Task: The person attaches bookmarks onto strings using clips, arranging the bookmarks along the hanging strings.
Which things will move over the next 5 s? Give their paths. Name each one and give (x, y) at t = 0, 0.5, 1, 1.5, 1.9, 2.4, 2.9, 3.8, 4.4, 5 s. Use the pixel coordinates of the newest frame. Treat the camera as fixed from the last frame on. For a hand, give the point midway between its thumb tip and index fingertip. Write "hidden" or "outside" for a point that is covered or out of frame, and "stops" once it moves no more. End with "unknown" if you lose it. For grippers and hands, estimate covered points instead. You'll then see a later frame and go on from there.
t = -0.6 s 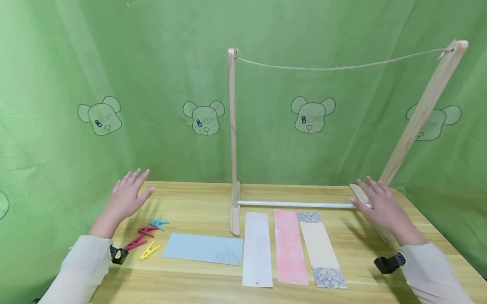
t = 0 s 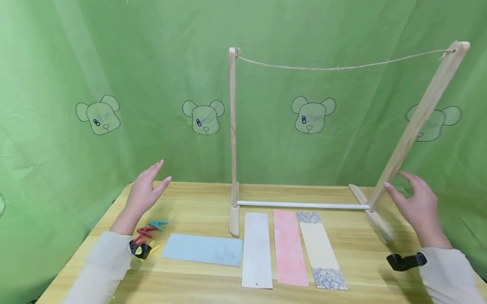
wooden rack with string: (303, 205) (303, 205) (303, 205) (302, 205) (303, 204) (299, 205) (290, 203) (270, 204) (262, 204) (259, 203)
left hand: (180, 169) (211, 165) (238, 166) (248, 161) (248, 164) (244, 165) (233, 164) (212, 165) (204, 165) (201, 165)
right hand: (403, 177) (411, 166) (401, 166) (391, 168) (399, 167) (393, 169) (380, 169) (360, 170) (352, 170) (347, 170)

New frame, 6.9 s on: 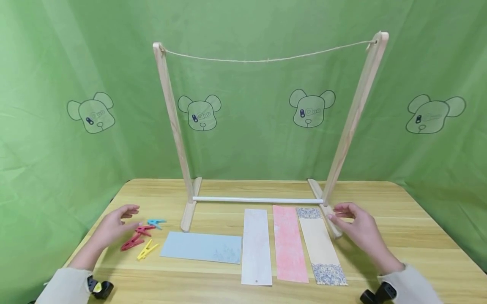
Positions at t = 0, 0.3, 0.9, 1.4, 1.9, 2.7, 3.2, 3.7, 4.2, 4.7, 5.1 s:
cream bookmark with patterned ends: (320, 243) (320, 243) (320, 243) (319, 244) (313, 243) (308, 244) (310, 244) (311, 244) (312, 233) (302, 207) (298, 185)
red clothespin: (132, 243) (132, 243) (135, 239) (136, 240) (136, 239) (137, 239) (137, 238) (133, 236) (137, 228) (156, 208) (181, 194)
left hand: (155, 213) (152, 225) (151, 239) (150, 241) (151, 240) (154, 240) (156, 239) (154, 237) (157, 222) (174, 202) (200, 186)
right hand: (342, 210) (338, 220) (333, 236) (330, 242) (333, 243) (329, 247) (330, 249) (333, 245) (336, 233) (328, 211) (324, 192)

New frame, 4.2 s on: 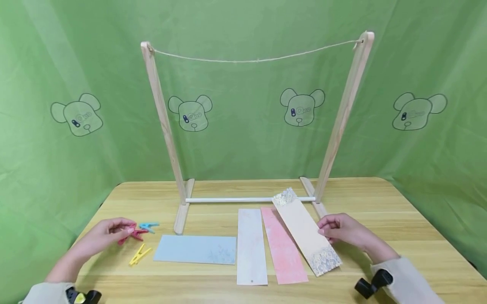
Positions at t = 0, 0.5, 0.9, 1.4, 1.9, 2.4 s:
cream bookmark with patterned ends: (305, 231) (295, 205) (291, 184) (293, 161) (291, 142) (294, 120)
red clothespin: (128, 232) (148, 211) (173, 195) (201, 172) (221, 135) (239, 94)
left hand: (148, 225) (166, 204) (192, 187) (220, 165) (239, 128) (255, 86)
right hand: (328, 230) (321, 208) (316, 190) (318, 171) (314, 152) (314, 134)

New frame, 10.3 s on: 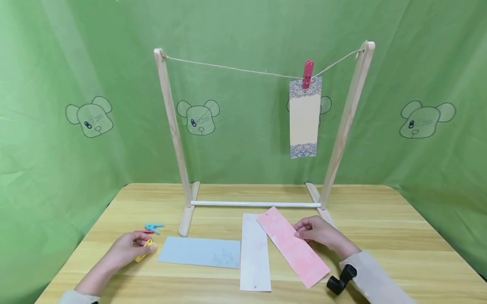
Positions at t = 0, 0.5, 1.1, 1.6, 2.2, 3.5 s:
pink bookmark: (292, 245) (283, 222) (268, 187) (264, 163) (268, 143) (266, 129)
yellow clothespin: (145, 250) (157, 231) (192, 200) (215, 166) (233, 115) (267, 57)
left hand: (167, 243) (177, 222) (208, 193) (229, 160) (248, 109) (280, 49)
right hand: (304, 232) (299, 212) (290, 183) (286, 162) (290, 143) (289, 131)

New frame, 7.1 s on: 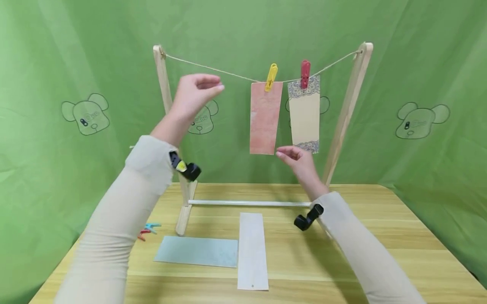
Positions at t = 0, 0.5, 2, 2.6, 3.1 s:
white bookmark: (253, 251) (253, 251) (253, 251) (254, 251) (262, 247)
left hand: (234, 86) (196, 151) (158, 231) (159, 232) (162, 233)
right hand: (288, 152) (282, 194) (272, 233) (269, 236) (274, 236)

